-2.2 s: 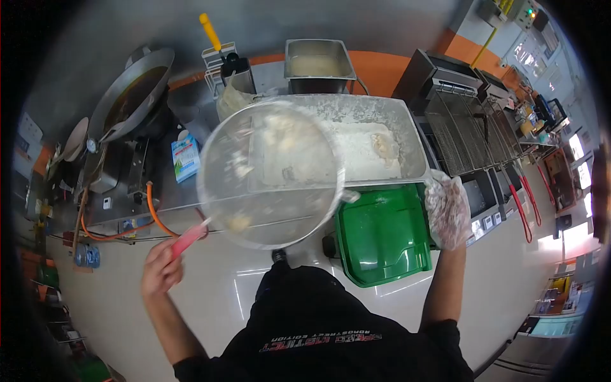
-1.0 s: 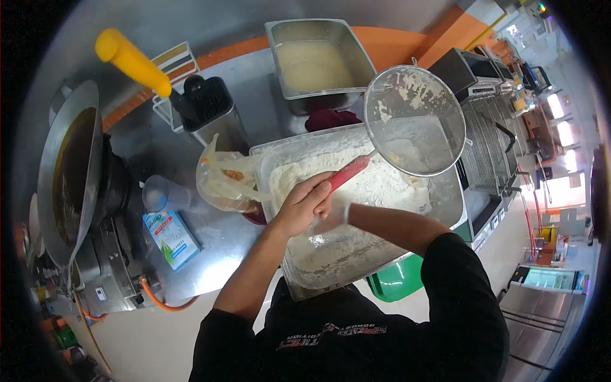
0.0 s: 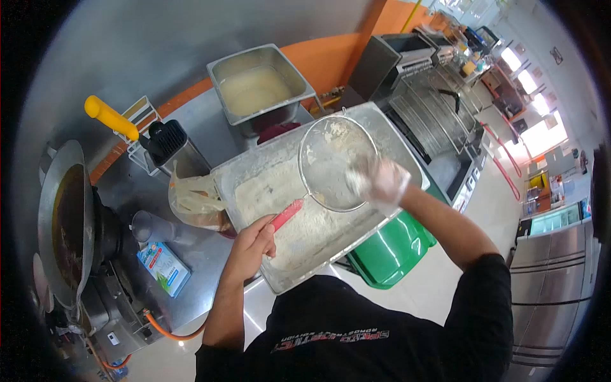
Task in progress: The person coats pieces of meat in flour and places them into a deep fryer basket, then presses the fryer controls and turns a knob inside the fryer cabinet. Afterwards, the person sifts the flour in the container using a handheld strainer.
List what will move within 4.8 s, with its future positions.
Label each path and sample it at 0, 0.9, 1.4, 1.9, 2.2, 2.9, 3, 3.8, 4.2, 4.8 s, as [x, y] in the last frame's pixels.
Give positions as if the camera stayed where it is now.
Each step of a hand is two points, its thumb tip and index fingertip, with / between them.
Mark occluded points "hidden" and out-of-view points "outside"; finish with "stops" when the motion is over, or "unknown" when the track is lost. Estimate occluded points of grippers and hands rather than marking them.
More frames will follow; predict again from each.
round mesh strainer with red handle: [339, 163] [334, 122] [327, 125] [326, 126] [331, 128] [320, 138] [322, 153] [336, 162] [336, 135] [320, 121]
left hand: [272, 222]/[278, 215] [270, 185]/[285, 180] [270, 188]/[281, 182] [274, 188]/[285, 182] [273, 190]/[283, 183] [257, 210]/[268, 202] [254, 220]/[266, 213] [267, 215]/[279, 212] [264, 194]/[279, 191] [259, 186]/[275, 182]
right hand: [355, 189]/[349, 172] [354, 201]/[358, 199] [336, 207]/[323, 181] [276, 221]/[264, 211] [265, 224]/[255, 218] [369, 178]/[379, 172] [382, 166]/[397, 160] [346, 153]/[342, 130] [388, 177]/[393, 178] [265, 204]/[262, 189]

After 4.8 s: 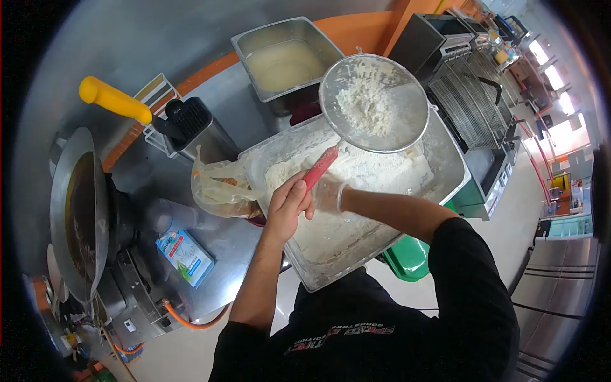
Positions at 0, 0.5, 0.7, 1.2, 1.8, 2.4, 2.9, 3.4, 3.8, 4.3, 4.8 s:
round mesh strainer with red handle: [373, 103] [375, 107] [365, 107] [370, 107] [382, 117] [389, 176] [360, 170] [370, 118] [355, 105] [365, 112] [364, 113]
left hand: [300, 176]/[317, 171] [298, 179]/[314, 171] [295, 179]/[311, 171] [297, 181]/[311, 172] [298, 193]/[312, 183] [305, 232]/[314, 224] [267, 253]/[280, 238] [287, 216]/[304, 202] [294, 210]/[305, 192] stops
right hand: [299, 190]/[295, 173] [260, 221]/[252, 204] [338, 212]/[317, 196] [296, 217]/[284, 210] [407, 165]/[404, 151] [392, 153]/[391, 135] [415, 149]/[414, 145] [422, 145]/[424, 138] [384, 146]/[383, 140] [384, 133]/[380, 127] [359, 157]/[354, 148]

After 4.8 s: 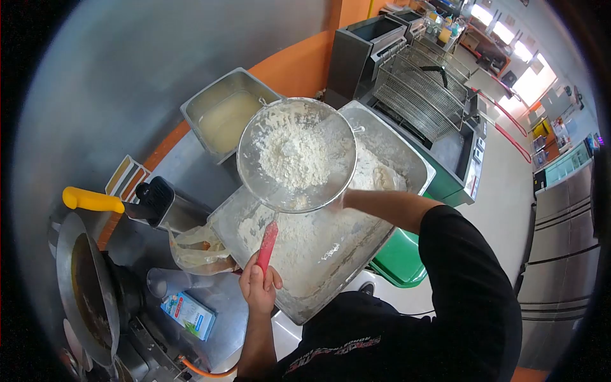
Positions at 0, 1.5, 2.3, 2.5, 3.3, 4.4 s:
round mesh strainer with red handle: [297, 156] [281, 165] [286, 158] [286, 160] [329, 217] [302, 168]
left hand: [253, 263]/[265, 245] [250, 265]/[262, 245] [250, 265]/[262, 246] [249, 267]/[262, 248] [272, 286]/[287, 275] [255, 259]/[270, 243]
right hand: [318, 190]/[312, 183] [330, 216]/[317, 202] [302, 269]/[293, 265] [322, 232]/[317, 219] [349, 161]/[345, 155] [301, 209]/[302, 205]

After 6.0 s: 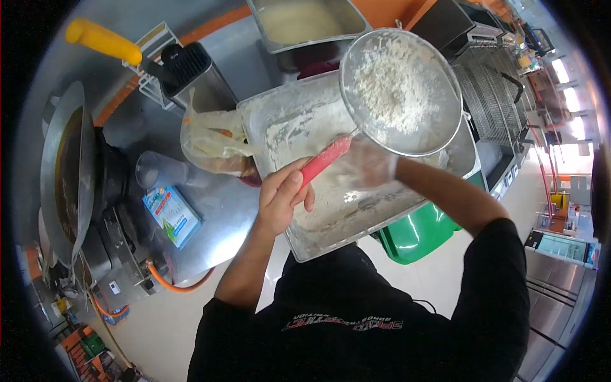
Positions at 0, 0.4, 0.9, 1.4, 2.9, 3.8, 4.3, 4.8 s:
round mesh strainer with red handle: [401, 93] [396, 90] [401, 87] [411, 96] [390, 94] [385, 89] [383, 89] [407, 115]
right hand: [350, 187]/[331, 169] [330, 203]/[301, 182] [339, 198]/[331, 191] [451, 118]/[449, 114] [339, 174]/[339, 162] [308, 208]/[293, 193] [385, 151]/[376, 132] [441, 86]/[438, 78]

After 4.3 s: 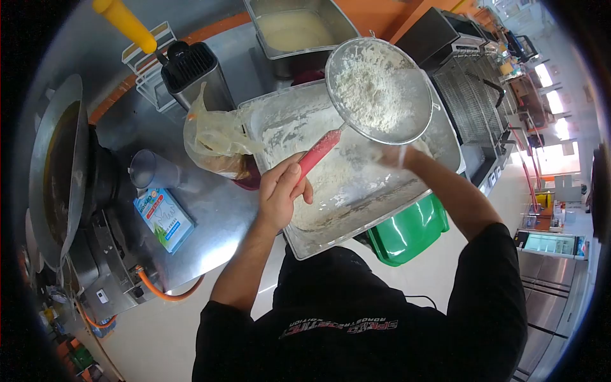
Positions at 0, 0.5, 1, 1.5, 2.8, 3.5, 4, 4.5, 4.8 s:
round mesh strainer with red handle: [379, 91] [400, 115] [399, 92] [387, 82] [395, 92] [391, 92] [374, 71] [366, 76] [362, 71]
flour-covered lump: [421, 150] [421, 150] [421, 150] [430, 150] [478, 211] hidden hidden hidden hidden
green trash bin lid: [407, 231] [407, 231] [407, 231] [407, 231] [441, 226] [426, 216] [413, 222] stops
left hand: [294, 161]/[312, 151] [308, 163]/[322, 158] [295, 157]/[317, 149] [289, 159]/[310, 146] [304, 160]/[322, 161] [300, 159]/[316, 152] [293, 161]/[311, 146] [297, 162]/[306, 148] [300, 161]/[307, 145]
right hand: [375, 153]/[366, 136] [428, 90]/[425, 84] [433, 123]/[435, 121] [432, 153]/[435, 151] [485, 222]/[481, 209] [384, 212]/[380, 208] [466, 189]/[462, 182] [420, 140]/[416, 134] [421, 168]/[415, 165]

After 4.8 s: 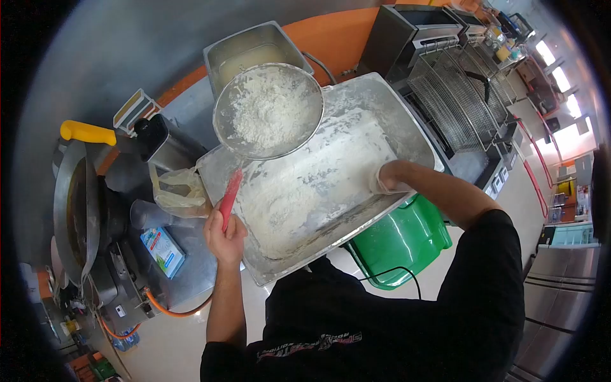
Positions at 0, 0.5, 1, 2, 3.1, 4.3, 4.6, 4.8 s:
round mesh strainer with red handle: [268, 112] [268, 116] [261, 120] [270, 115] [266, 121] [256, 127] stops
left hand: [213, 210]/[229, 193] [213, 207]/[231, 192] [212, 207]/[231, 192] [212, 208]/[232, 193] [211, 207]/[228, 192] [211, 209]/[229, 195] [204, 201]/[223, 190] [197, 195]/[218, 186]
right hand: [391, 187]/[386, 185] [375, 180]/[371, 178] [356, 134]/[353, 120] [338, 129]/[335, 122] [279, 226]/[258, 215] [300, 211]/[292, 205] [359, 125]/[365, 119] [346, 87]/[350, 79]

